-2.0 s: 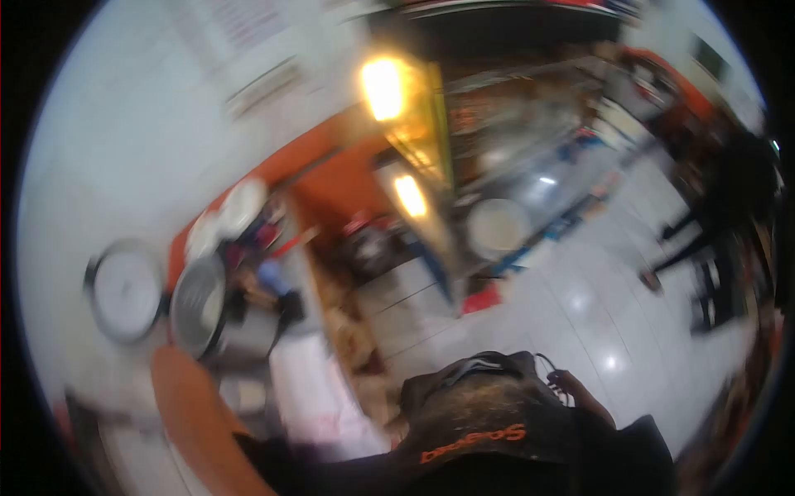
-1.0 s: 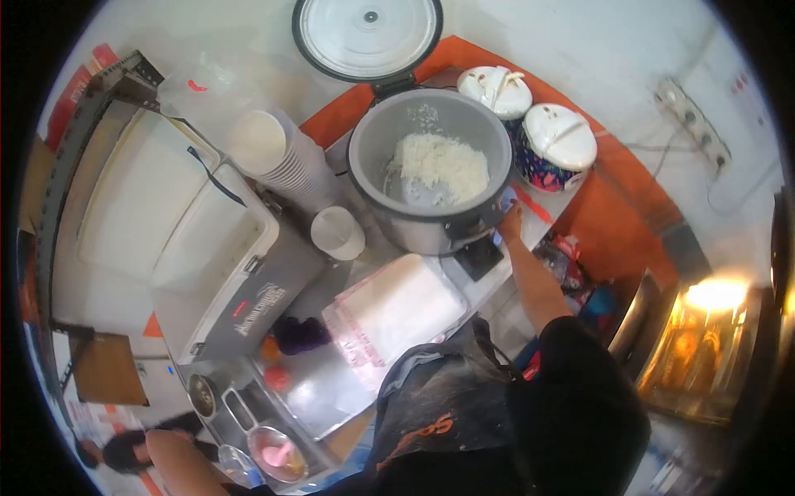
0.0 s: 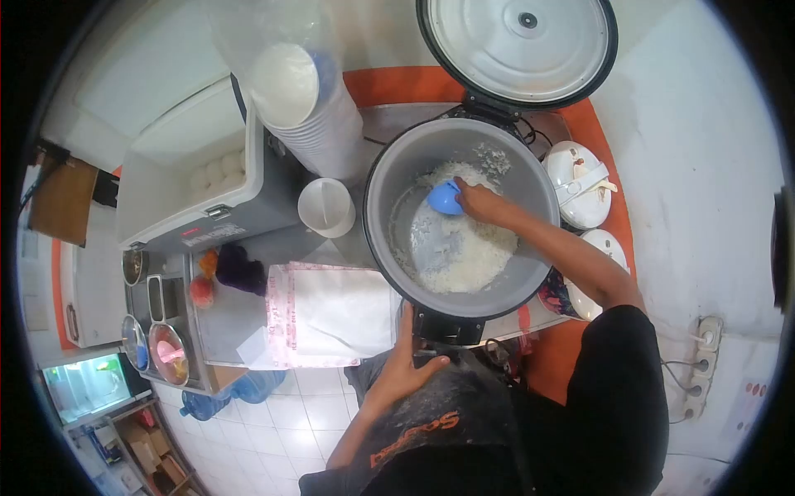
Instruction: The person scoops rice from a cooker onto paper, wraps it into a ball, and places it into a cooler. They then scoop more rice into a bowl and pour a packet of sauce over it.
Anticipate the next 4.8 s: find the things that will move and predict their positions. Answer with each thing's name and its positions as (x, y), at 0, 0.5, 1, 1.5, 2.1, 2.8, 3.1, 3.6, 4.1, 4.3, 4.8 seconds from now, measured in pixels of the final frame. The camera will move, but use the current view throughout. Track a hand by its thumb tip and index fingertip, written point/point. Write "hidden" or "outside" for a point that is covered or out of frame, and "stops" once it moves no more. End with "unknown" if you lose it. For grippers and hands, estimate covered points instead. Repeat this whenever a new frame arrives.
blue plastic rice scoop: (447, 198) (414, 227) (458, 257) (453, 277) (466, 247) (469, 253) (495, 255) (326, 337) (316, 330) (319, 329) (327, 343)
portion of white rice: hidden hidden hidden hidden (446, 263) (444, 257) (493, 200) (346, 303) stops
left hand: (446, 356)/(409, 305) (441, 353)/(407, 304) (439, 350)/(406, 301) (428, 332)/(407, 300) (431, 335)/(408, 304) (430, 336)/(409, 304) (372, 326)/(371, 308) (310, 344)/(313, 329) (308, 342)/(309, 323) (309, 343)/(310, 324) (311, 351)/(309, 330)
right hand: (458, 198)/(457, 180) (428, 219)/(415, 199) (463, 245)/(456, 235) (462, 267)/(458, 266) (467, 234)/(473, 246) (479, 238)/(479, 255) (506, 253)/(506, 279) (354, 327)/(347, 327) (342, 332)/(342, 312) (344, 329)/(350, 309) (358, 346)/(364, 327)

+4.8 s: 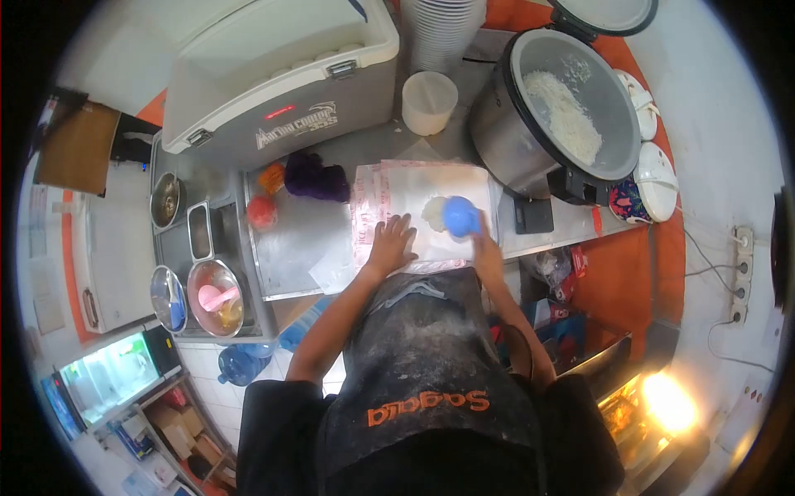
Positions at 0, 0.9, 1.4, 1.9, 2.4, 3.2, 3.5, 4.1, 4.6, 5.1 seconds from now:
blue plastic rice scoop: (462, 218) (551, 210) (591, 207) stops
white wrapping paper sheet with pink print: (422, 213) (428, 209) (429, 211) (430, 210) (430, 210) (431, 205) (429, 203) stops
left hand: (413, 253)/(414, 227) (420, 245)/(417, 244) (421, 248)/(418, 244) (434, 252)/(428, 246) (434, 252)/(428, 245) (398, 217)/(397, 221) (468, 256)/(457, 225) (465, 243)/(448, 211) (457, 245)/(444, 210) (449, 246)/(443, 211)
right hand: (475, 235)/(483, 212) (473, 244)/(468, 237) (473, 244)/(467, 235) (473, 245)/(468, 235) (470, 238)/(468, 225) (487, 207)/(491, 214) (488, 205)/(494, 214) (488, 213)/(486, 218) (490, 196)/(486, 207) (474, 196)/(485, 177)

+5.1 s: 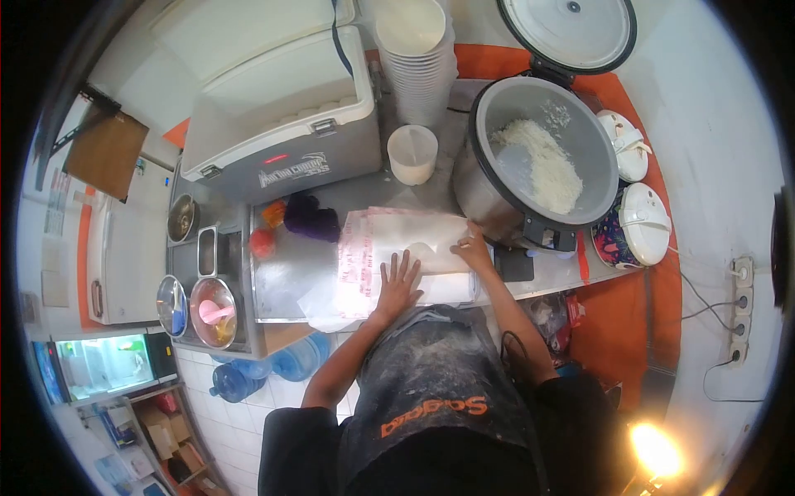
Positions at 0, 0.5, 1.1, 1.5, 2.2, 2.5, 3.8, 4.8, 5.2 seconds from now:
white wrapping paper sheet with pink print: (412, 244) (411, 246) (425, 245) (424, 245) (423, 252) (420, 255) (417, 256) (418, 255) (426, 256)
left hand: (422, 290)/(417, 257) (417, 282)/(414, 255) (422, 251)/(422, 216) (420, 226)/(421, 205) (419, 237)/(424, 225) (417, 240)/(415, 235) (414, 263)/(414, 244) (419, 243)/(418, 241) (419, 255)/(419, 251)
right hand: (449, 244)/(463, 226) (444, 233)/(447, 221) (456, 241)/(468, 238) (452, 241)/(458, 237) (456, 231)/(463, 225) (435, 279)/(436, 258) (423, 252)/(429, 250) (420, 252)/(424, 246) (429, 251)/(439, 241)

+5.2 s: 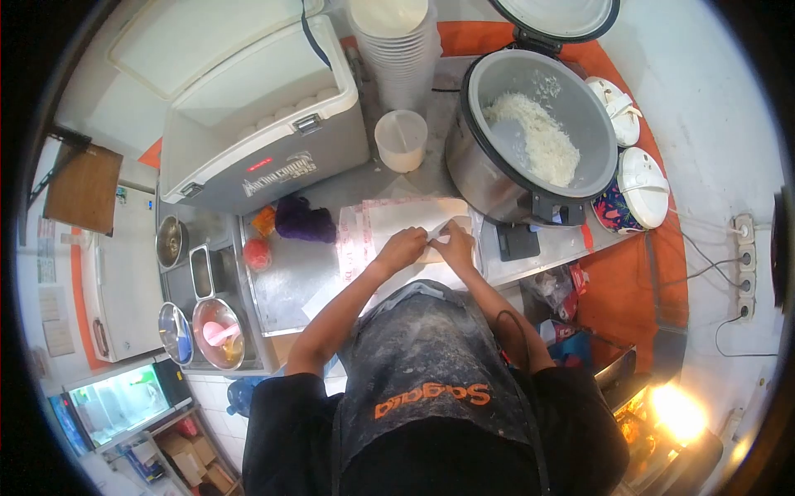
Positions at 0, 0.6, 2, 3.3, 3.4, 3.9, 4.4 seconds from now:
white wrapping paper sheet with pink print: (430, 244) (435, 249) (420, 248) (444, 232) (436, 228) (349, 232) (236, 219)
left hand: (424, 245)/(423, 241) (425, 249)/(421, 246) (399, 258)/(402, 249) (422, 251)/(422, 246) (418, 249)/(417, 245) (321, 251)/(322, 249) (219, 228)/(213, 210)
right hand: (432, 239)/(441, 228) (451, 225)/(453, 207) (441, 254)/(439, 241) (450, 204)/(440, 206) (439, 205)/(430, 205) (353, 205)/(345, 199) (247, 187)/(237, 196)

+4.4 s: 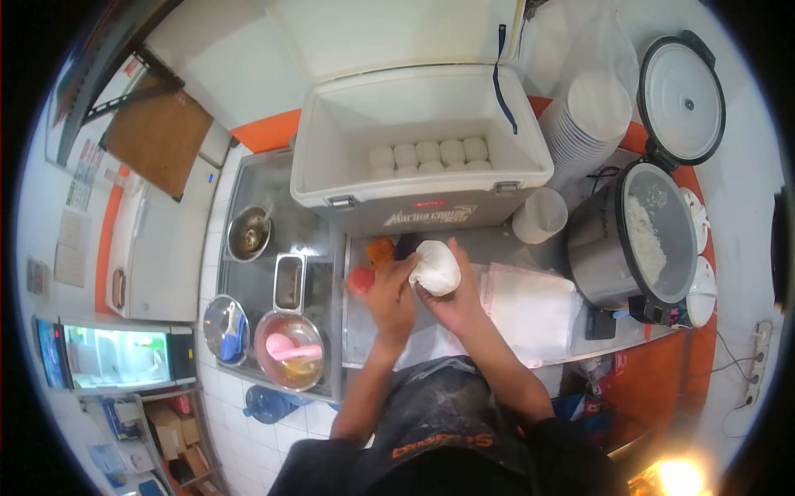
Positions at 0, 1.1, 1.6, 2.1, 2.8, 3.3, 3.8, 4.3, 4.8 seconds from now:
white wrapping paper sheet with pink print: (436, 268) (360, 162) (361, 162) (364, 161) (365, 166) (369, 161) (366, 161) (360, 165) (367, 161)
left hand: (410, 271)/(413, 250) (374, 151)/(358, 139) (367, 151)/(356, 142) (367, 154)/(362, 149) (361, 175)/(363, 156) (371, 174)/(369, 147) (365, 170)/(364, 161) (365, 174)/(359, 161) (364, 171)/(366, 151)
right hand: (457, 238)/(431, 240) (512, 222)/(495, 212) (498, 218)/(482, 216) (483, 231)/(471, 228) (475, 236)/(464, 234) (473, 240)/(465, 237) (468, 247)/(462, 241) (462, 251)/(459, 242) (472, 253)/(469, 246)

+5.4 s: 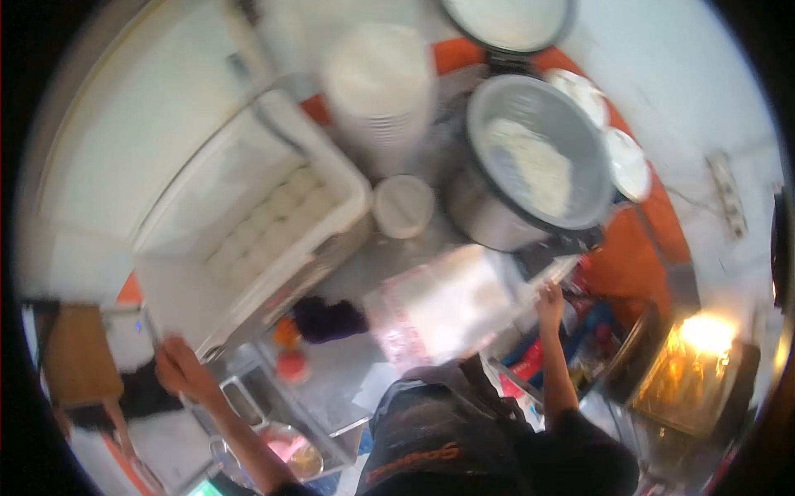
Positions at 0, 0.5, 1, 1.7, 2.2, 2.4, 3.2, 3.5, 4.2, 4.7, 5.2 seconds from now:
blue plastic rice scoop: hidden hidden (638, 170) (539, 156) (523, 146) (498, 133) (548, 185) (541, 206) (552, 185) (536, 202) (542, 186)
left hand: (180, 331)/(188, 330) (466, 331)/(468, 333) (537, 278)/(530, 270) (586, 261)/(539, 227) (592, 267)/(547, 227) (589, 268)/(553, 227) (473, 319)/(457, 309) (470, 324)/(441, 321) (471, 309)/(441, 294) (433, 338)/(415, 335) (422, 345)/(403, 342)
right hand: (541, 285)/(541, 283) (557, 229)/(563, 216) (639, 191)/(643, 172) (537, 137)/(523, 130) (528, 132)/(521, 128) (512, 129)/(502, 122) (563, 179)/(553, 170) (549, 195)/(543, 193) (557, 170)/(546, 182) (538, 187)/(538, 195) (547, 175)/(543, 188)

